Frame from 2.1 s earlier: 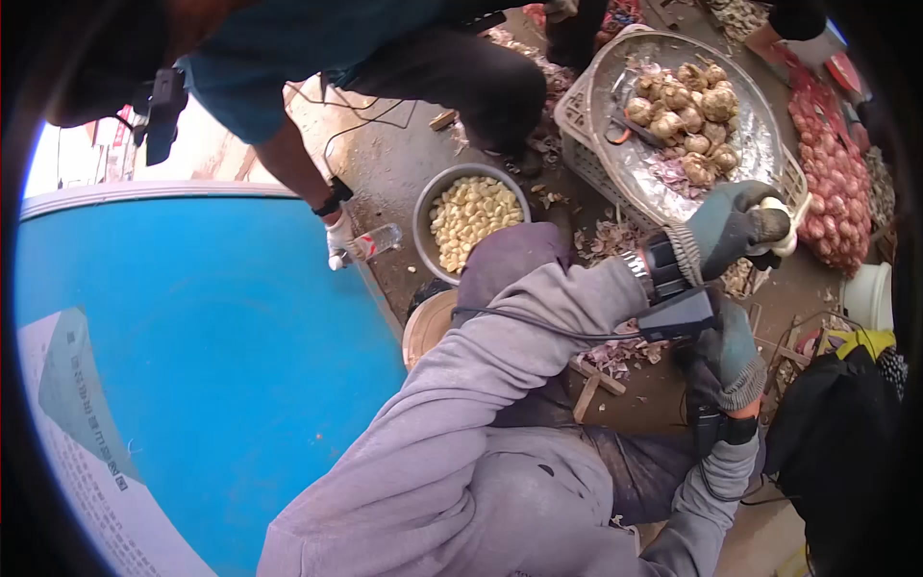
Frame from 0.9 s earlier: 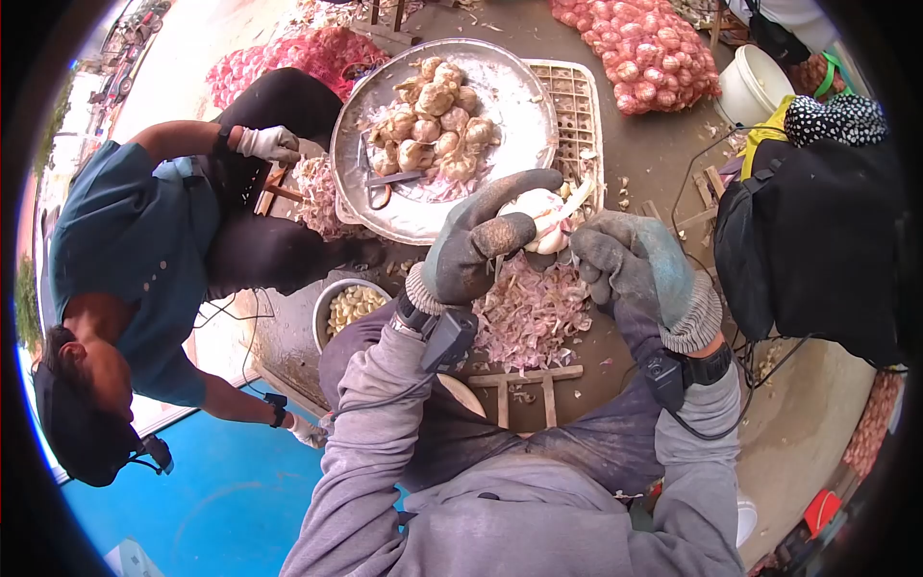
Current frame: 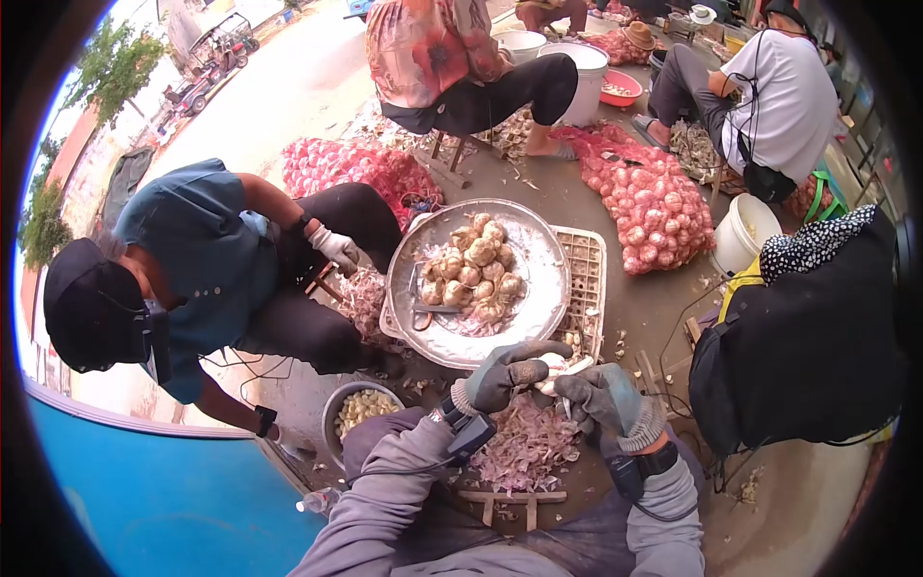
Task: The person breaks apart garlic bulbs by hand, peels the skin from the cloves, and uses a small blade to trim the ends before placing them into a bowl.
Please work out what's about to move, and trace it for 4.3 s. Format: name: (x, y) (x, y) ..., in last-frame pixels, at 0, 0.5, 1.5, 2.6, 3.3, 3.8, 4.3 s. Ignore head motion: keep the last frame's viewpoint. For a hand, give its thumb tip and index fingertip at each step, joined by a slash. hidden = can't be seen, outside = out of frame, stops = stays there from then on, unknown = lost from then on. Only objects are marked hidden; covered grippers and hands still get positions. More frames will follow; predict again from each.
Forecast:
garlic bulb with stem: (554, 372) (550, 362) (545, 362) (551, 376) (542, 365) (537, 340) (547, 355)
left hand: (544, 367)/(563, 353) (541, 354)/(556, 344) (537, 357)/(561, 343) (546, 373)/(564, 358) (540, 359)/(556, 351) (528, 345)/(547, 324) (534, 348)/(559, 339)
right hand: (563, 382)/(555, 399) (529, 409)/(547, 413) (570, 374)/(558, 385) (561, 381)/(554, 395) (549, 383)/(555, 393) (534, 414)/(544, 405) (570, 370)/(561, 385)

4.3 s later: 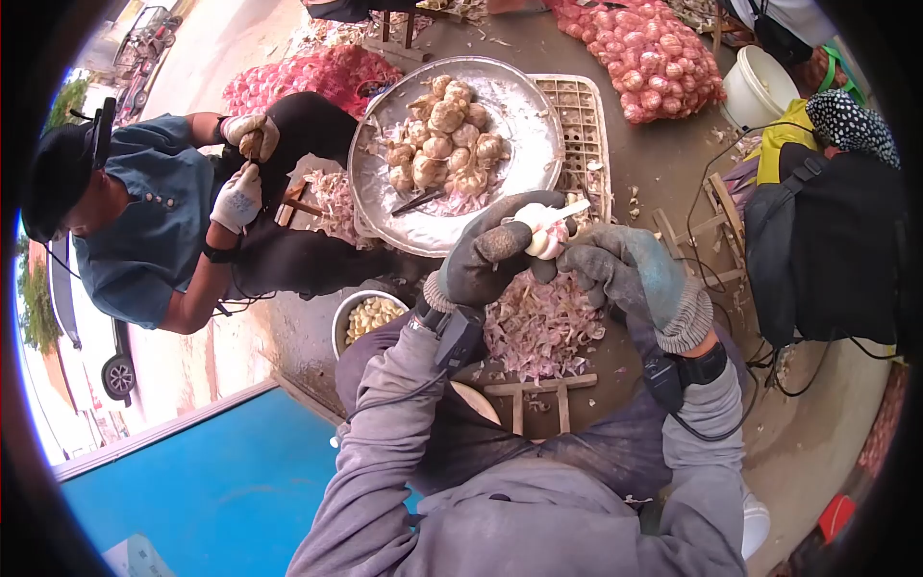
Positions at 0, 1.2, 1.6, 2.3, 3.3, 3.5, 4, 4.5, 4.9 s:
garlic bulb with stem: (541, 231) (551, 248) (546, 237) (513, 215) (374, 188) (383, 186) (524, 199) (557, 219) (543, 200)
left hand: (520, 224)/(556, 205) (541, 241)/(565, 218) (542, 236)/(557, 213) (460, 199)/(523, 183) (333, 200)/(373, 146) (361, 202)/(386, 145) (529, 234)/(507, 154) (587, 249)/(564, 166) (565, 228)/(535, 154)
right hand: (577, 249)/(568, 269) (570, 256)/(561, 271) (548, 276)/(562, 274) (563, 295)/(572, 281) (511, 222)/(489, 206) (506, 238)/(490, 228) (563, 183)/(550, 170) (583, 215)/(579, 192) (567, 196)/(560, 177)

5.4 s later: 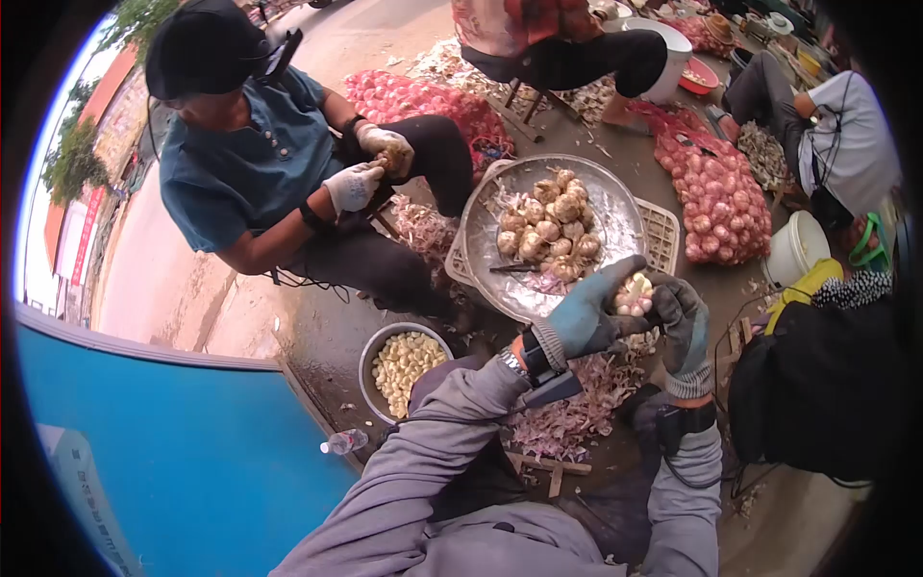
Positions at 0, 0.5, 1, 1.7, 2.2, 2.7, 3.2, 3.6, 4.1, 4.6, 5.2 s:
garlic bulb with stem: (633, 296) (650, 307) (655, 336) (639, 344) (644, 340) (642, 330) (647, 336) (644, 324) (645, 317) (650, 327) (652, 322)
left hand: (640, 326)/(643, 265) (649, 336)/(662, 272) (651, 349)/(670, 287) (643, 365)/(664, 307) (652, 361)/(665, 304) (646, 351)/(663, 302) (652, 351)/(670, 308) (655, 353)/(672, 298) (651, 346)/(671, 289) (659, 358)/(677, 299) (660, 347)/(672, 298)
right hand: (662, 289)/(651, 281) (673, 307)/(664, 293) (660, 331)/(661, 316) (654, 335)/(642, 339) (664, 327)/(651, 336) (671, 311)/(649, 316) (665, 318)/(646, 315) (666, 315)/(654, 324) (680, 312)/(657, 314) (675, 310)/(658, 322) (686, 310)/(663, 327)

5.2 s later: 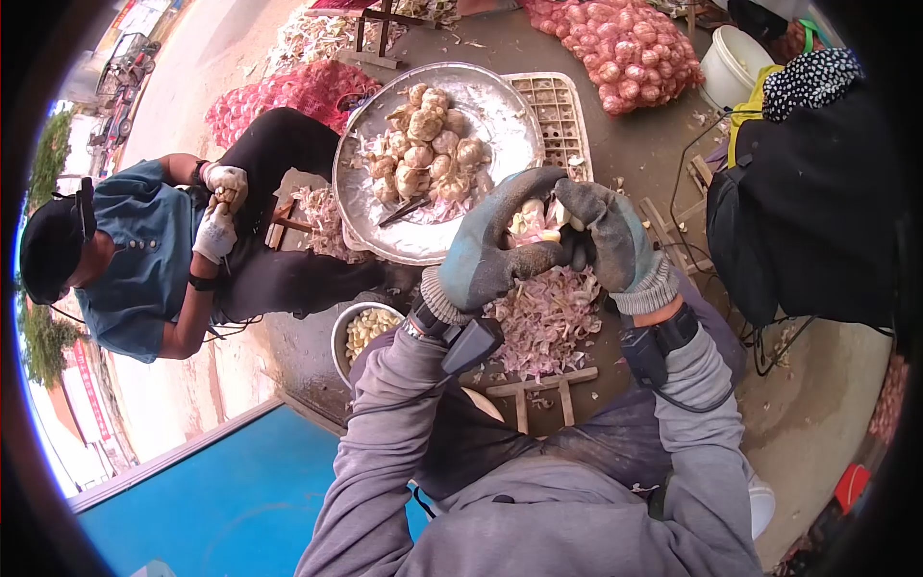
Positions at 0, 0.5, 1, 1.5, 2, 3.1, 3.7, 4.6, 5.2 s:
garlic bulb with stem: (535, 224) (511, 204) (495, 228) (480, 205) (395, 228) (563, 216) (532, 211) (547, 217) (521, 203)
peeled garlic clove: (574, 221) (573, 214) (435, 286) (360, 326) hidden hidden hidden hidden hidden
handful of pink garlic cloves: hidden hidden hidden hidden hidden hidden (572, 220) (587, 226) (603, 231)
left hand: (557, 253)/(553, 181) (528, 226)/(544, 166) (496, 203)/(522, 186) (497, 252)/(523, 222) (351, 192)/(400, 164) (555, 179)/(579, 165) (536, 194)/(541, 160) (530, 191)/(560, 183) (511, 176)/(537, 169)
right hand: (574, 191)/(559, 222) (595, 182)/(559, 211) (591, 184)/(560, 191) (359, 312)/(367, 315) (431, 311)/(422, 290) (610, 182)/(576, 208) (583, 191)/(554, 197) (583, 189)/(560, 205) (597, 192)/(567, 200)

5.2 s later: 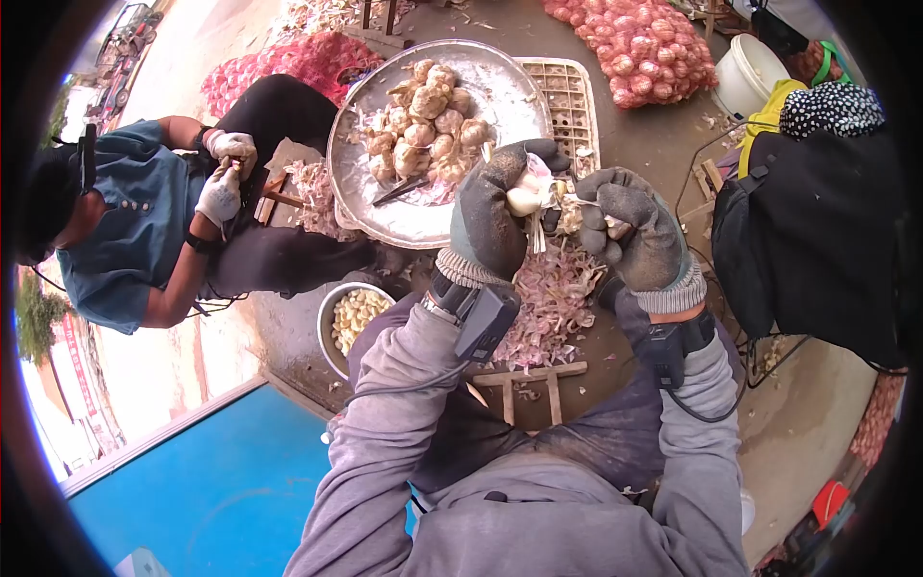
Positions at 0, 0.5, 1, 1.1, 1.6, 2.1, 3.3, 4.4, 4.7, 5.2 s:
garlic bulb with stem: (529, 189) (584, 186) (586, 203) (586, 202) (592, 206) (569, 184) (578, 203) (566, 201) stops
handful of pink garlic cloves: (616, 226) (619, 221) (621, 215) (628, 215) (638, 229) (632, 221) (630, 208) (618, 237) (618, 239) (608, 232)
left hand: (521, 159)/(549, 155) (586, 213)/(592, 172) (594, 233)/(589, 184) (605, 242)/(596, 181) (607, 245)/(599, 183) (585, 216)/(568, 158) (593, 230)/(582, 190) (581, 229)/(573, 190) (585, 227)/(575, 184) (572, 226)/(567, 199)
right hand: (614, 185)/(580, 190) (615, 176)/(603, 172) (615, 189)/(596, 180) (632, 192)/(605, 172) (636, 189)/(607, 178) (635, 187)/(605, 184) (596, 203)/(596, 197) (608, 199)/(585, 203) (610, 205)/(591, 199) (592, 200)/(577, 193)

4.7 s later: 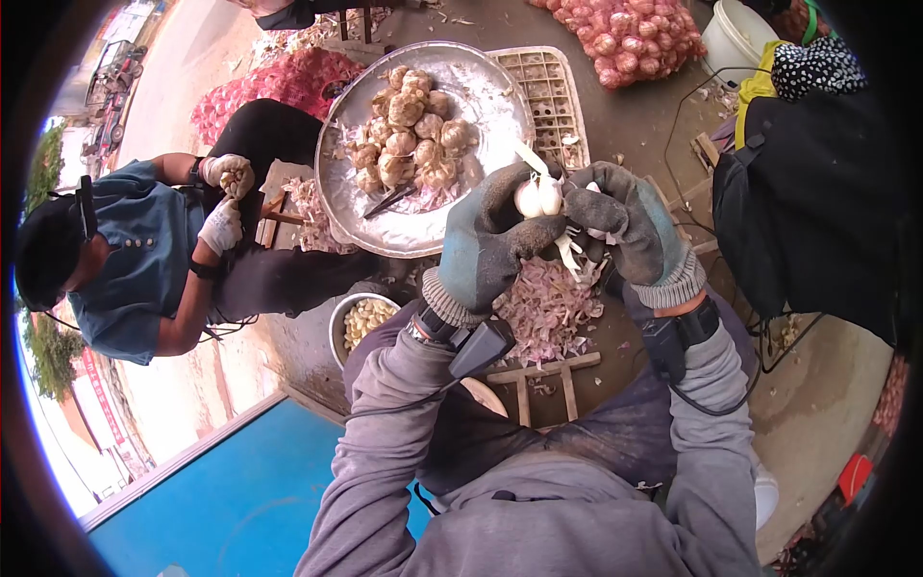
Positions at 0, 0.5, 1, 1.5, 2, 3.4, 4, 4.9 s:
garlic bulb with stem: (539, 196) (544, 200) (542, 214) (543, 204) (537, 194) (488, 213) (418, 293) (326, 405)
handful of pink garlic cloves: (597, 232) (588, 226) (585, 231) (583, 235) (578, 232) (567, 248) (557, 317) (532, 425)
left hand: (560, 223)/(547, 178) (551, 222)/(542, 195) (557, 241)/(540, 189) (555, 225)/(540, 189) (542, 205)/(527, 181) (500, 218)/(496, 195) (360, 372)/(363, 371) (321, 436)/(314, 359)
right hand: (582, 197)/(566, 192) (563, 194)/(553, 187) (570, 201)/(550, 206) (577, 207)/(552, 197) (574, 213)/(553, 196) (550, 199)/(527, 196) (520, 285)/(512, 285) (501, 397)/(479, 366)

